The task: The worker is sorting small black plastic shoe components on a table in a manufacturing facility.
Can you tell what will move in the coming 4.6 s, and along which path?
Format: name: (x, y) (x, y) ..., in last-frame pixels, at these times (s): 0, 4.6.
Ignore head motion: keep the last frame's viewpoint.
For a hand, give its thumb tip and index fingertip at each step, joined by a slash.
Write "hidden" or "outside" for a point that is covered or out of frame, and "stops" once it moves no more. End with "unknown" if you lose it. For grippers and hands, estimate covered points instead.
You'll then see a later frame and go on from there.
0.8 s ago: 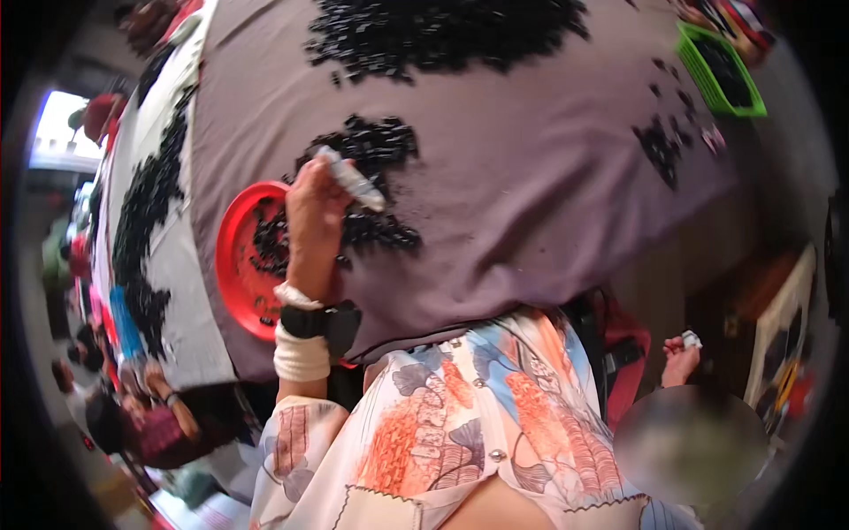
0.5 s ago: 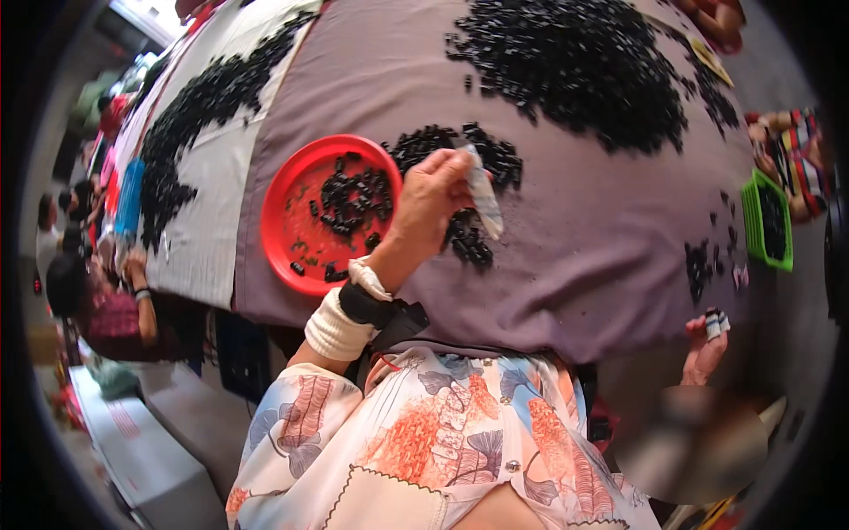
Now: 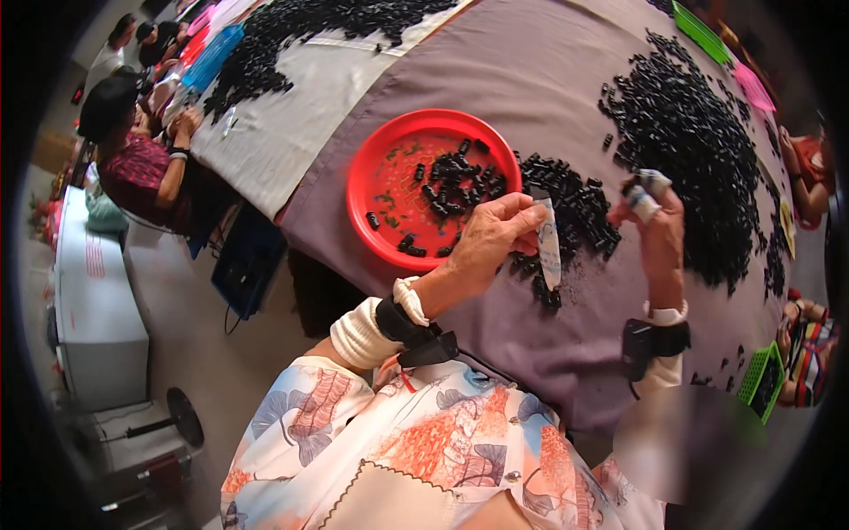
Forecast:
small knife with cloth-wrapped handle: (547, 240) (630, 232)
left hand: (536, 208)/(544, 217) (509, 429)/(612, 243)
right hand: (637, 191)/(629, 185) (615, 235)/(605, 231)

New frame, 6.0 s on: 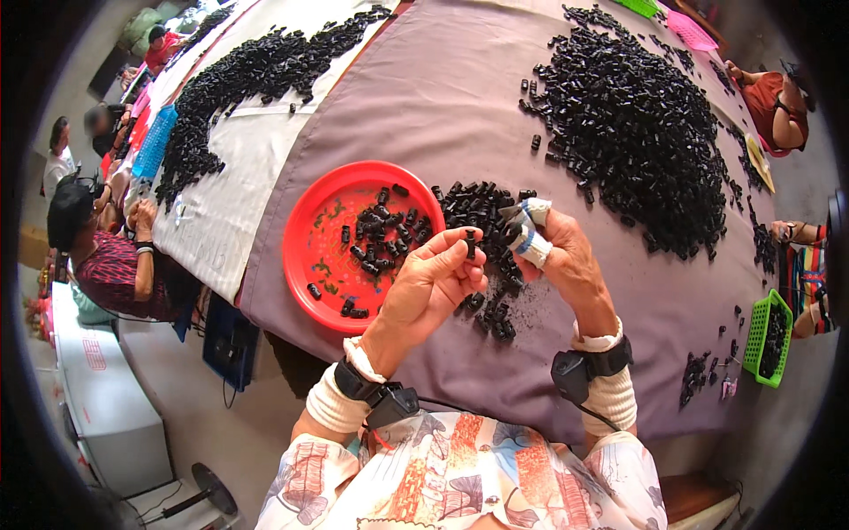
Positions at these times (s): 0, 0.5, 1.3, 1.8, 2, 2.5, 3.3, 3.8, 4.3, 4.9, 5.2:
small knife with cloth-wrapped handle: (535, 209) (525, 223) (527, 220) (547, 211) (545, 219) (524, 235) (516, 246) (517, 240) (515, 245) (519, 237) (526, 238)
small black plastic shoe component: (471, 245) (482, 242) (503, 245) (510, 247) (501, 247) (497, 244) (495, 251) (492, 247) (495, 250) (462, 240) (426, 236)
left hand: (455, 243)/(475, 231) (464, 236)/(481, 230) (493, 250)/(497, 238) (493, 244)/(508, 236) (488, 245)/(503, 233) (478, 240)/(500, 228) (478, 240)/(499, 234) (478, 236)/(499, 231) (479, 239)/(497, 234) (444, 230)/(462, 226) (408, 227)/(426, 222)
right hand: (512, 235)/(501, 221) (506, 249)/(494, 238) (508, 241)/(503, 236) (521, 227)/(519, 229) (522, 235)/(524, 240) (504, 259)/(506, 258) (489, 274)/(499, 261) (492, 268)/(504, 262) (489, 275)/(505, 264) (498, 263)/(508, 262) (514, 257)/(516, 263)

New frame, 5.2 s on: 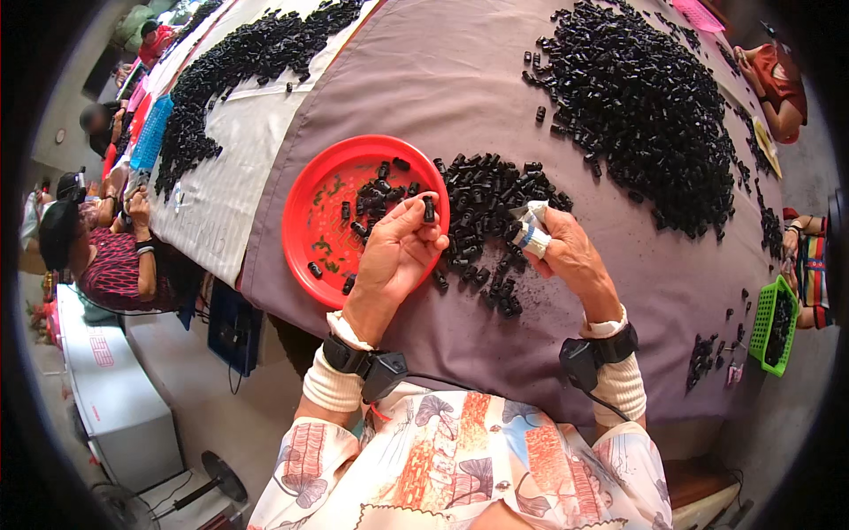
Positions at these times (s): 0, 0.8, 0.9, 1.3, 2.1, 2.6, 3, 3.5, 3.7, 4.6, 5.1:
small knife with cloth-wrapped handle: (533, 212) (565, 203) (571, 207) (556, 209) (525, 189) (531, 197) (521, 210) (521, 219) (524, 220) (530, 212) (535, 213)
small black plastic shoe component: (428, 209) (324, 186) stops
small black plastic shoe component: hidden hidden hidden (510, 231) (489, 202) (480, 202) (491, 219) (497, 227) stops
left hand: (410, 201)/(429, 196) (507, 254)/(507, 244) (516, 263)/(520, 247) (502, 241)/(503, 224) (480, 201)/(481, 179) (458, 196)/(474, 180) (472, 205)/(489, 193) (479, 213)/(497, 201) (482, 214)/(501, 202) stops
right hand: (521, 231)/(523, 238) (552, 224)/(551, 233) (559, 227)/(557, 233) (532, 223)/(538, 230) (500, 209)/(499, 211) (508, 221)/(505, 208) (498, 243)/(510, 230) (500, 250)/(514, 237) (501, 252)/(514, 238) (502, 239)/(511, 233) (505, 241)/(516, 233)

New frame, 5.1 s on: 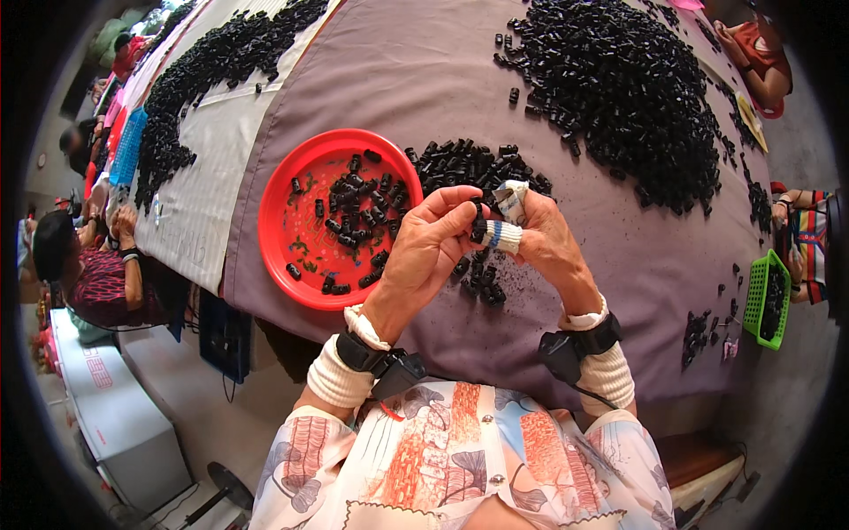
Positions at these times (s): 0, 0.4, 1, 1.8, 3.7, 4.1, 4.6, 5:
small knife with cloth-wrapped handle: (512, 197) (506, 203) (498, 210) (500, 207) (548, 183) (540, 192) (530, 196) (531, 163)
small black plastic shoe component: hidden hidden hidden hidden hidden hidden (498, 225) (497, 182)
left hand: (461, 201)/(475, 188) (461, 203)/(477, 189) (461, 204)/(480, 192) (463, 202)/(477, 193) (339, 199)/(336, 179) (481, 247)/(474, 238) (491, 234)/(489, 220) (489, 194)/(491, 172)
right hand: (482, 228)/(494, 220) (478, 231)/(488, 221) (476, 244)/(489, 229) (476, 242)/(488, 232) (524, 199)/(536, 212) (523, 210)/(531, 218) (508, 215)/(516, 221) (505, 183)/(520, 199)

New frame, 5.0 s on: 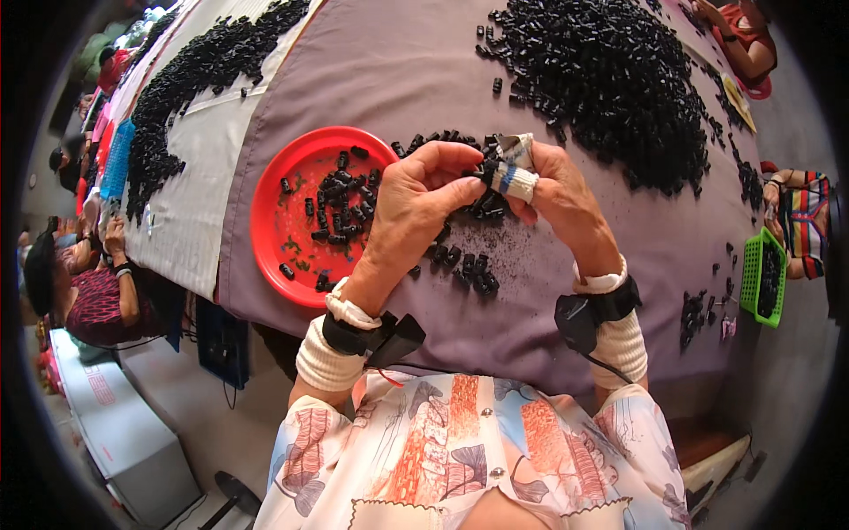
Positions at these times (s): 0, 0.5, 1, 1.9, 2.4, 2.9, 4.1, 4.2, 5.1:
small knife with cloth-wrapped handle: (516, 150) (502, 158) (500, 185) (490, 198) (498, 190) (540, 216) (530, 233) (528, 235) (503, 198)
small black plastic shoe component: (483, 171) (468, 173) (462, 191) (470, 205) (458, 200) (374, 192) (323, 209) (326, 208) (401, 204)
left hand: (476, 183)/(477, 161) (444, 168)/(459, 154) (442, 182)/(462, 167) (455, 192)/(469, 182) (438, 189)/(455, 175) (358, 187)/(373, 171) (301, 206)/(312, 191) (304, 205)/(316, 190) (385, 204)/(393, 183)
right hand: (492, 171)/(507, 186) (480, 182)/(490, 190) (475, 216)/(487, 207) (471, 230)/(481, 216) (474, 224)/(490, 221) (522, 240)/(522, 226) (526, 253)/(534, 244) (524, 254)/(532, 245) (486, 222)/(477, 212)

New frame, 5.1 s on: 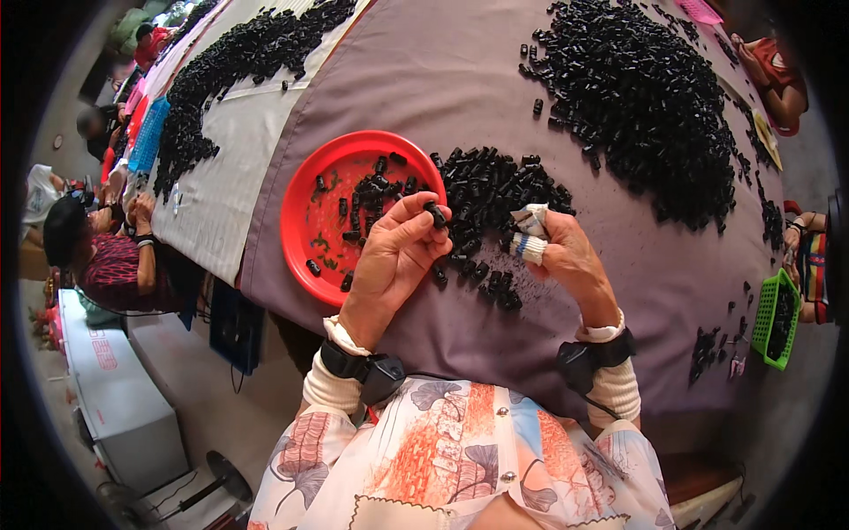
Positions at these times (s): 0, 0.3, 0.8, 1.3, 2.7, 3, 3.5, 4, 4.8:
small knife with cloth-wrapped handle: (533, 219) (516, 206) (520, 212) (515, 213) (512, 210) (508, 214) (504, 218) (502, 220) (520, 205)
small black plastic shoe component: (435, 215) (467, 219) (461, 220) (469, 222) (477, 220) (480, 223) (482, 229) (484, 227) (449, 213)
left hand: (420, 213)/(429, 194) (451, 217)/(464, 196) (439, 208)/(457, 198) (445, 203)/(470, 202) (461, 210)/(477, 195) (462, 215)/(479, 199) (469, 217)/(483, 201) (472, 216)/(484, 202) (431, 206)/(445, 190)
right hand: (516, 241)/(507, 230) (495, 229)/(489, 222) (503, 231)/(498, 230) (490, 237)/(492, 233) (485, 237)/(494, 230) (483, 243)/(498, 236) (477, 252)/(497, 240) (482, 250)/(499, 241) (496, 234)/(500, 229)

